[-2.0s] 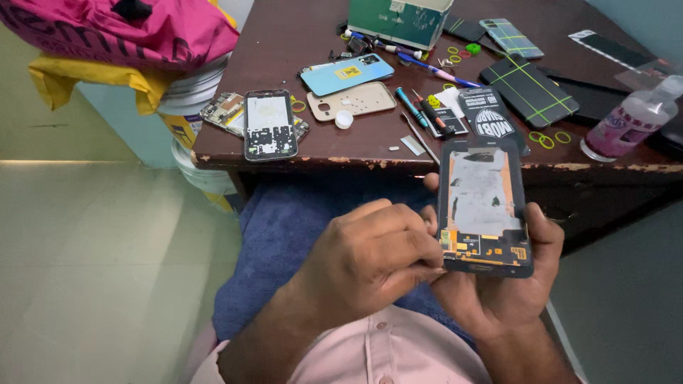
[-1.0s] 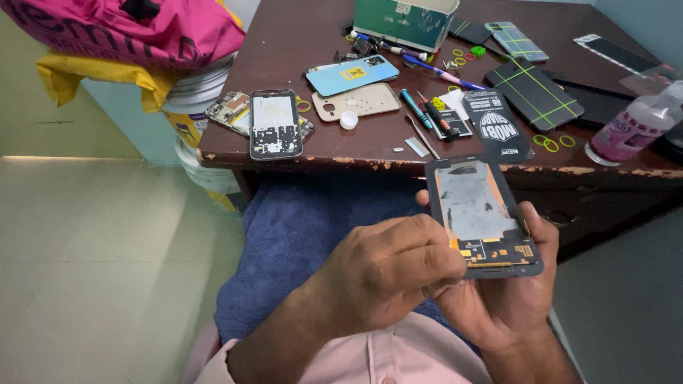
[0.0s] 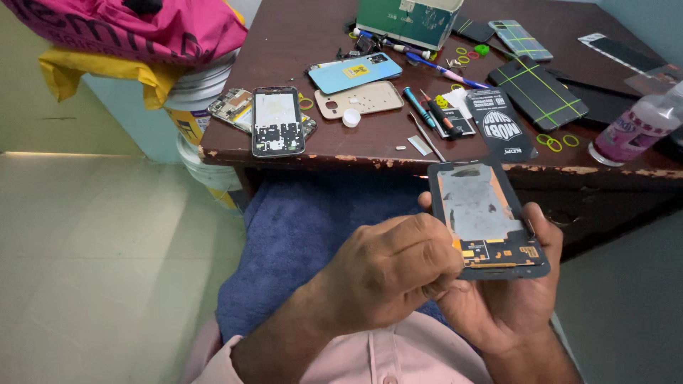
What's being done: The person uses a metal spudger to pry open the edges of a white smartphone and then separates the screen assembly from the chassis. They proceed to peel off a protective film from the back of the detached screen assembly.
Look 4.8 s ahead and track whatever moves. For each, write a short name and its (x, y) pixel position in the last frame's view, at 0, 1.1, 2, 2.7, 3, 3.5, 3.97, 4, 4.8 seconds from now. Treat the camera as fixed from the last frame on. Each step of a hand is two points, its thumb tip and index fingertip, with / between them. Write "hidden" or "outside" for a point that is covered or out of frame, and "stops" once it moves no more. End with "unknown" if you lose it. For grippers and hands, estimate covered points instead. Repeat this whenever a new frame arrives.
black phone screen assembly: (486, 219) (486, 219) (487, 219) (486, 218) (487, 218) (506, 223) (506, 225) (506, 225) (489, 222)
left hand: (463, 281)/(451, 268) (451, 277)/(446, 269) (452, 278)/(442, 267) (453, 277)/(442, 266) (448, 280)/(446, 270) (450, 278)/(443, 266) (453, 281)/(442, 267) (453, 281)/(441, 267) (449, 290)/(449, 278)
right hand: (542, 210)/(444, 193) (542, 211)/(451, 189) (546, 213)/(454, 186) (546, 211)/(459, 183) (546, 213)/(457, 185) (585, 223)/(469, 196) (582, 228)/(476, 193) (582, 228)/(476, 192) (548, 212)/(449, 191)

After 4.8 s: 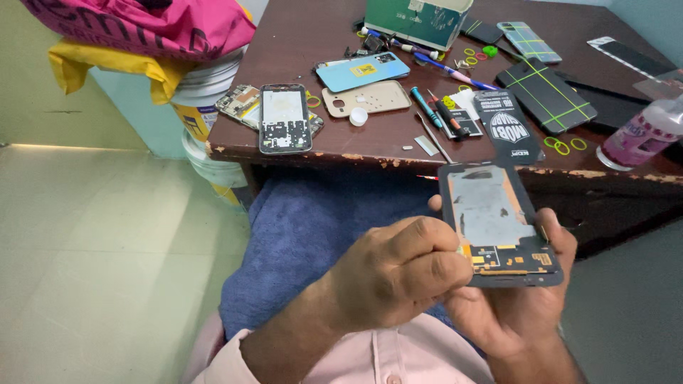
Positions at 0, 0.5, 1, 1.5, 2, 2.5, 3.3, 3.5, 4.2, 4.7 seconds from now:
black phone screen assembly: (497, 222) (494, 221) (493, 221) (494, 214) (520, 212) (514, 199) (492, 198) (456, 215) (375, 173) (404, 183)
left hand: (457, 289)/(457, 277) (464, 290)/(454, 269) (470, 294)/(449, 274) (467, 295)/(439, 271) (462, 282)/(462, 272) (457, 288)/(462, 276) (433, 202)/(416, 175) (439, 217)/(435, 202) (402, 187)/(373, 132) (424, 213)/(397, 158)
right hand: (557, 213)/(458, 191) (555, 213)/(458, 192) (553, 209)/(459, 187) (557, 209)/(464, 183) (540, 231)/(485, 187) (512, 235)/(475, 222) (554, 200)/(441, 190) (515, 207)/(425, 217) (439, 245)/(425, 243) (439, 246)/(435, 246)

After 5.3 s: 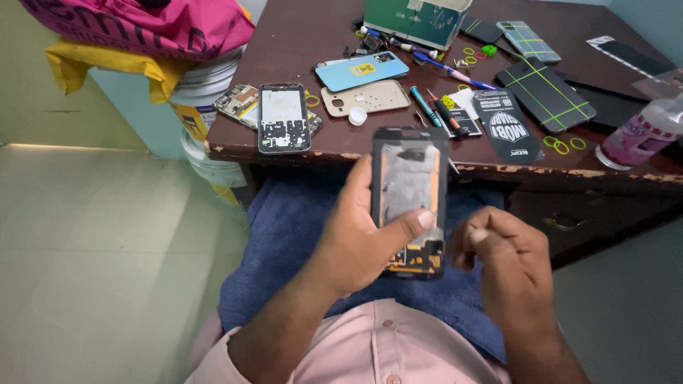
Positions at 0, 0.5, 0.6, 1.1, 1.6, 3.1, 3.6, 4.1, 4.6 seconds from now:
black phone screen assembly: (410, 202) (425, 215) (426, 216) (439, 224) (430, 217) (432, 225) (423, 217) (421, 215) (418, 214)
left hand: (427, 216)/(417, 167) (440, 239)/(431, 185) (440, 242)/(431, 184) (436, 251)/(438, 195) (439, 241)/(428, 179) (440, 251)/(437, 197) (436, 235)/(432, 185) (432, 233)/(429, 185) (431, 230)/(428, 182)
right hand: (478, 231)/(464, 248) (467, 230)/(457, 228) (465, 230)/(457, 229) (457, 232)/(455, 236) (491, 232)/(484, 246) (466, 237)/(468, 216) (463, 239)/(448, 201) (457, 226)/(448, 208) (459, 229)/(447, 206)

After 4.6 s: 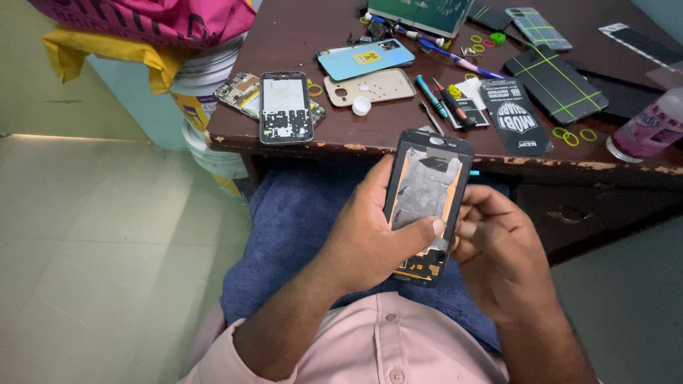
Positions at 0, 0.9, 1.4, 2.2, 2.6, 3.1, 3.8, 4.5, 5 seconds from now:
black phone screen assembly: (425, 206) (416, 198) (404, 189) (388, 175) (378, 170) (416, 195) (419, 240) (417, 255) (414, 257)
left hand: (438, 223)/(435, 173) (430, 213)/(424, 166) (422, 200)/(412, 154) (407, 183)/(390, 142) (400, 176)/(380, 138) (430, 211)/(423, 162) (445, 227)/(439, 196) (446, 245)/(442, 209) (439, 256)/(432, 227)
right hand: (466, 222)/(454, 198) (454, 213)/(444, 190) (451, 230)/(437, 189) (460, 211)/(457, 191) (436, 223)/(423, 229) (473, 205)/(459, 213) (475, 208)/(468, 199) (488, 206)/(472, 226) (463, 210)/(452, 214)

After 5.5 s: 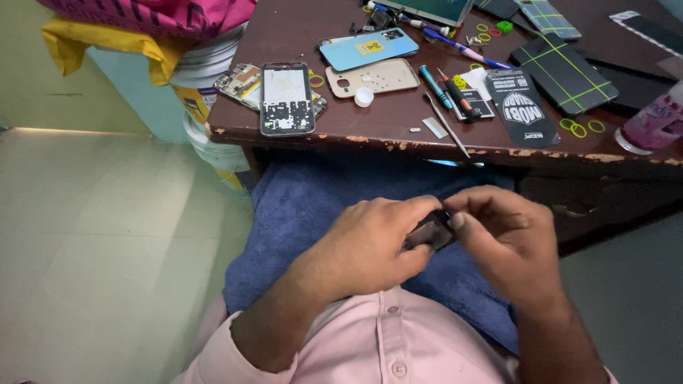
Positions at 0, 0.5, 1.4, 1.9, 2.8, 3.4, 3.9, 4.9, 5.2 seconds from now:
black phone screen assembly: (419, 240) (420, 236) (417, 236) (415, 238) (403, 237) (410, 247) (418, 234) (416, 214) (424, 217)
left hand: (427, 251)/(434, 215) (426, 248)/(426, 221) (428, 252)/(435, 218) (425, 255)/(429, 222) (421, 235)/(419, 197) (430, 252)/(434, 211) (427, 251)/(433, 206) (421, 226)/(423, 195) (428, 231)/(433, 198)
right hand: (460, 220)/(453, 208) (463, 221)/(449, 215) (459, 222)/(444, 212) (454, 223)/(444, 211) (482, 193)/(464, 200) (482, 192)/(466, 209) (457, 217)/(450, 212) (463, 212)/(445, 204) (463, 215)/(451, 207)

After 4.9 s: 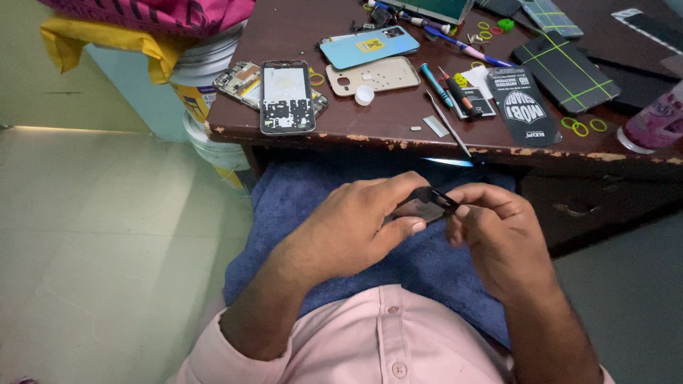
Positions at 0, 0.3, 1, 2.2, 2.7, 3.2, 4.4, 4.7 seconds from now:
black phone screen assembly: (415, 213) (423, 216) (415, 226) (406, 245) (405, 246) (416, 237) (406, 234) (407, 228)
left hand: (420, 226)/(422, 195) (427, 230)/(432, 198) (425, 234)/(426, 210) (413, 261)/(402, 242) (416, 262)/(404, 241) (403, 252)/(407, 237) (395, 248)/(400, 235) (394, 239)/(402, 223)
right hand: (462, 211)/(444, 203) (462, 215)/(450, 207) (478, 208)/(461, 195) (432, 210)/(433, 214) (445, 201)/(433, 202) (438, 229)/(431, 224) (423, 228)/(424, 213) (420, 220)/(427, 212)

